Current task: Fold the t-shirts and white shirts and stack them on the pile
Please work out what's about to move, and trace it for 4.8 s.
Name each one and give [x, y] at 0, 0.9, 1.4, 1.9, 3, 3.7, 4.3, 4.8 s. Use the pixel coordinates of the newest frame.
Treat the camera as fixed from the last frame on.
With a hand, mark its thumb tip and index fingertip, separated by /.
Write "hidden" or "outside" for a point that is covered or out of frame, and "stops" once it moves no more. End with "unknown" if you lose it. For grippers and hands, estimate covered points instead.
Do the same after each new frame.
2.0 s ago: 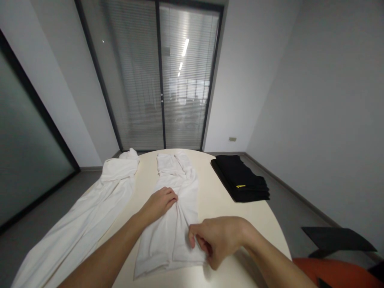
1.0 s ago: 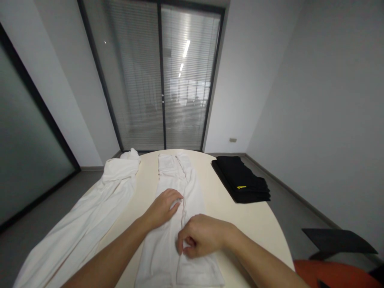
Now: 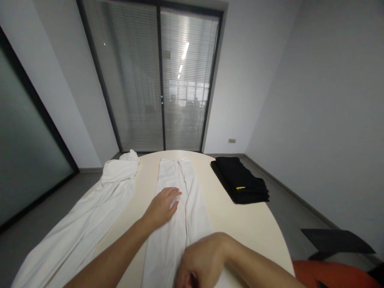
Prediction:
left hand: [176, 202]/[182, 196] [160, 186]/[160, 180] [153, 184]/[154, 178] [151, 182]/[152, 175] [152, 189]/[154, 179] [152, 182]/[155, 177] [159, 188]/[160, 182] [158, 187]/[160, 182]
right hand: outside [179, 206]/[175, 205] [170, 175]/[174, 176] [160, 169]/[167, 162] [166, 184]/[171, 187] [156, 190]/[167, 178] [171, 199]/[168, 181] [158, 237]/[161, 229]

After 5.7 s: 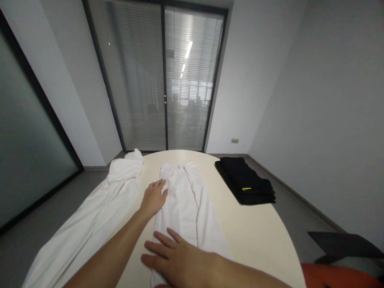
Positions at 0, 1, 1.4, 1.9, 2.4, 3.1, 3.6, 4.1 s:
left hand: [165, 189]/[166, 182] [177, 199]/[178, 187] [177, 198]/[177, 186] [177, 198]/[178, 186] [176, 195]/[177, 185] [175, 197]/[175, 184] [178, 199]/[179, 189] [179, 198]/[179, 193]
right hand: outside/[141, 261] [190, 200]/[189, 195] [187, 211]/[190, 195] [186, 175]/[191, 173] [190, 168]/[192, 169] [187, 176]/[188, 175] [191, 185]/[190, 188] [192, 207]/[196, 204]

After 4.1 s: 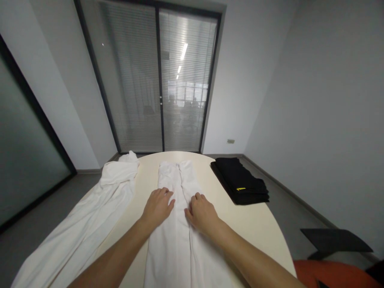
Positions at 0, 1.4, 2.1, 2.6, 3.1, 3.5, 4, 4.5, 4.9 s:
white shirt folded lengthwise: [179, 214] [180, 212] [182, 209] stops
left hand: [173, 200]/[174, 195] [174, 199]/[175, 189] [173, 201]/[174, 190] [173, 203]/[174, 193] [173, 204]/[174, 192] [173, 204]/[174, 193] [174, 204]/[177, 195] [175, 205]/[181, 197] [187, 222]/[196, 218]
right hand: [187, 209]/[190, 206] [186, 215]/[188, 209] [183, 207]/[189, 192] [191, 207]/[191, 207] [196, 229]/[184, 231] [201, 244]/[197, 249] [199, 271]/[191, 272] [203, 273]/[192, 264] [199, 219]/[197, 209]

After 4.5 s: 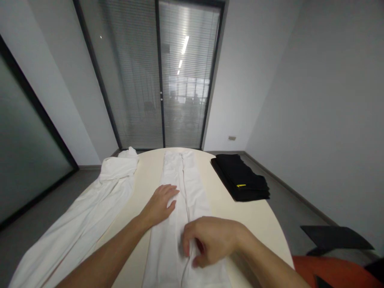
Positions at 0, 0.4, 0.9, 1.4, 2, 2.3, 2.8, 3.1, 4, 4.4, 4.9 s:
left hand: [174, 201]/[180, 193] [185, 218]/[194, 214] [182, 208]/[188, 207] [195, 256]/[199, 253] [193, 221]/[197, 221] [193, 223]/[197, 222] [191, 268]/[193, 259] [192, 231]/[193, 229] [173, 196]/[176, 194] [169, 192]/[171, 189] [168, 192]/[171, 188]
right hand: [199, 269]/[189, 260] [198, 216]/[195, 205] [191, 203]/[189, 190] [197, 205]/[194, 195] [207, 264]/[215, 238] [224, 264]/[216, 244] outside/[225, 275] [214, 270]/[213, 261] [186, 247]/[180, 235] [178, 268]/[170, 261] [181, 273]/[175, 268]

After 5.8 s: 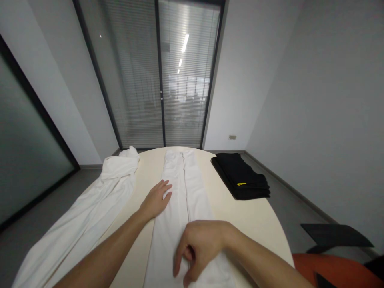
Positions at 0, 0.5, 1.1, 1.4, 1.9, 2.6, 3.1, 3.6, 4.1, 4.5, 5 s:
left hand: [170, 192]/[172, 186] [171, 190]/[174, 190] [176, 199]/[180, 202] [176, 196]/[180, 197] [178, 194]/[180, 196] [179, 201]/[183, 195] [180, 207]/[185, 194] [176, 197]/[178, 189] [174, 198]/[177, 189] [173, 198]/[178, 187] [175, 200]/[178, 186]
right hand: outside/[175, 277] outside [188, 236]/[181, 234] [189, 231]/[179, 224] [187, 226]/[177, 227] [186, 246]/[180, 245] [196, 273]/[183, 256] [185, 225]/[182, 225] [182, 169]/[182, 171] [175, 162]/[178, 164] [172, 164]/[173, 161]

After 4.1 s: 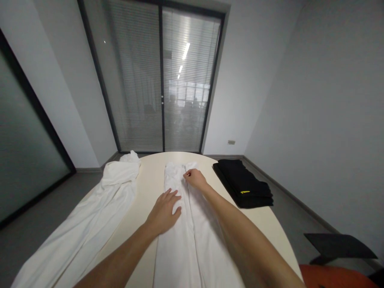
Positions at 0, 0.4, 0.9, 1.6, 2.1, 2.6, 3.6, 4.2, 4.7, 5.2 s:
white shirt folded lengthwise: [185, 218] [183, 211] [184, 210] [186, 217] [188, 215] [188, 205] [188, 211] [188, 213] stops
left hand: [178, 208]/[181, 198] [178, 207]/[182, 196] [179, 210]/[182, 194] [183, 215]/[187, 196] [185, 224]/[196, 206] [184, 222]/[194, 203] [184, 213]/[188, 197] [186, 202]/[187, 188] [179, 197]/[180, 190] [167, 208]/[170, 208]
right hand: [185, 176]/[185, 179] [178, 168]/[181, 171] [175, 171]/[176, 168] [182, 179]/[185, 173] [196, 168]/[195, 167] [200, 163]/[199, 163] [185, 181]/[190, 174] [190, 181]/[190, 175] [193, 193]/[192, 184] [200, 258]/[196, 251]

